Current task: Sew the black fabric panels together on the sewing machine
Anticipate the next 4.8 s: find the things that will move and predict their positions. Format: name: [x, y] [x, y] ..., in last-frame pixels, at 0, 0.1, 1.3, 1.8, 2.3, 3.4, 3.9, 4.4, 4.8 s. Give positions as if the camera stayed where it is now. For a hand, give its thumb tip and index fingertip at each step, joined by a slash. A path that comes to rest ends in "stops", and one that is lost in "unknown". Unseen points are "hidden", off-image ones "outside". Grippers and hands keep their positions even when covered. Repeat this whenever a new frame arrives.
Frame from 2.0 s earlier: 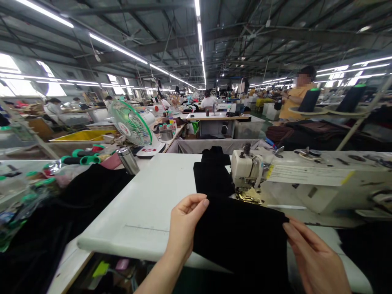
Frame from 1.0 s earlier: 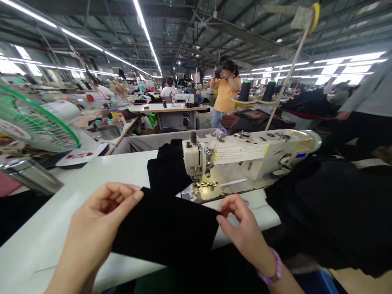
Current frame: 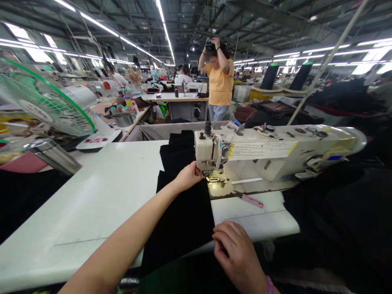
black fabric panel: [181, 220] [180, 219] [180, 186] [178, 166] [175, 171] stops
black fabric panel: hidden hidden [348, 217] hidden hidden [222, 234] hidden [205, 254] [202, 218]
left hand: [200, 176]/[199, 173] [200, 175]/[200, 172] [207, 217]/[213, 220] [203, 192]/[207, 197] [206, 201]/[213, 186] [207, 217]/[206, 197] unknown
right hand: [222, 239]/[212, 240] [222, 239]/[212, 241] [345, 194]/[362, 203] unknown

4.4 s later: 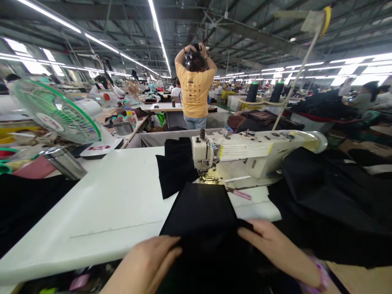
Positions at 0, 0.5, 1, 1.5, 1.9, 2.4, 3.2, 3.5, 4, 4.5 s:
black fabric panel: [202, 229] [200, 209] [196, 212] [200, 224] [197, 225] [199, 221] [201, 216] [180, 216] [182, 223] [183, 209]
left hand: [176, 251]/[184, 247] [182, 191]/[185, 190] [174, 189]/[173, 186] [172, 193]/[172, 195] [171, 195]/[169, 198] [169, 190]/[159, 196] [169, 189]/[153, 197] [182, 170]/[181, 171] [193, 183]/[194, 183] [197, 175]/[197, 171]
right hand: [236, 229]/[236, 241] [222, 191]/[219, 189] [225, 189]/[225, 189] [239, 197]/[238, 193] [234, 195]/[238, 190] [231, 189]/[232, 188] [232, 182]/[235, 181] [219, 235]/[219, 237] [220, 234]/[211, 235] [217, 224]/[209, 224]

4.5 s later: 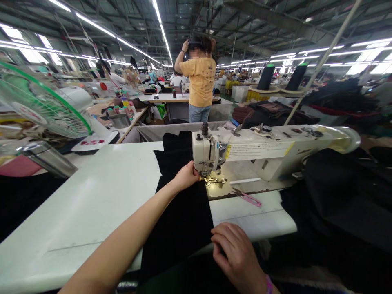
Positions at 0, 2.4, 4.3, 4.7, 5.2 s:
black fabric panel: [181, 222] [177, 177] stops
black fabric panel: hidden [212, 289] [200, 262] [195, 233] [206, 246]
left hand: [198, 177]/[198, 172] [208, 271]/[218, 209] [154, 286]/[169, 271] [175, 203]/[175, 201] [170, 225]/[175, 219]
right hand: [221, 243]/[211, 243] [227, 264]/[219, 266] [251, 268]/[268, 292] [223, 206]/[224, 209] [238, 217]/[238, 209]

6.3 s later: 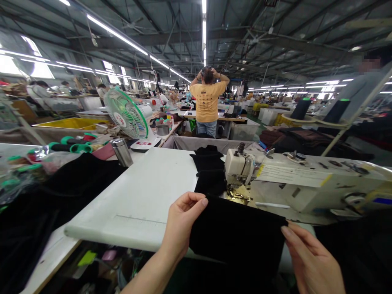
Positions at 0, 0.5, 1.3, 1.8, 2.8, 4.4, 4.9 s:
black fabric panel: [236, 237] [245, 231] [231, 233] [213, 238] [216, 206] [206, 169] [201, 170]
left hand: [208, 200]/[205, 202] [208, 200]/[196, 195] [218, 185]/[209, 184] [225, 201]/[224, 200] [231, 239]/[237, 240] [216, 179]/[219, 177] [252, 243]/[256, 204]
right hand: [284, 229]/[286, 225] [280, 219]/[279, 221] [256, 260]/[263, 265] [246, 275]/[241, 274] [247, 251]/[236, 244] unknown

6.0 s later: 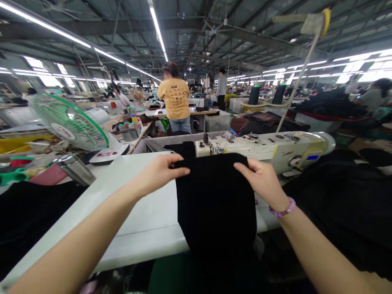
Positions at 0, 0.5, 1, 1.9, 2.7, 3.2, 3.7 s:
black fabric panel: [216, 204] hidden [199, 222] [195, 221] [198, 220] [201, 218] [181, 223]
right hand: [237, 161]/[239, 171] [287, 262]/[277, 258] [222, 201]/[226, 206] [238, 199]/[238, 196] [233, 196]/[234, 194] [233, 193]/[236, 192] [215, 241]/[215, 238]

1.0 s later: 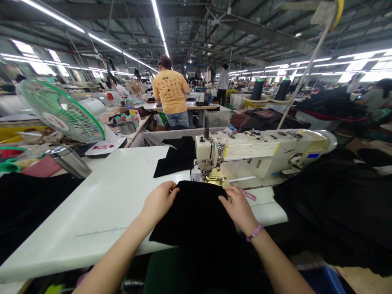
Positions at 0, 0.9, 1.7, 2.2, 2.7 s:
black fabric panel: [197, 219] [194, 218] [198, 218] [201, 216] [179, 219]
left hand: [177, 191]/[175, 195] [172, 189]/[171, 188] [169, 191]/[159, 190] [171, 192]/[159, 191] [196, 178]/[196, 177]
right hand: [221, 198]/[224, 203] [237, 197]/[237, 193] [233, 193]/[234, 191] [232, 190]/[236, 190] [213, 237]/[213, 234]

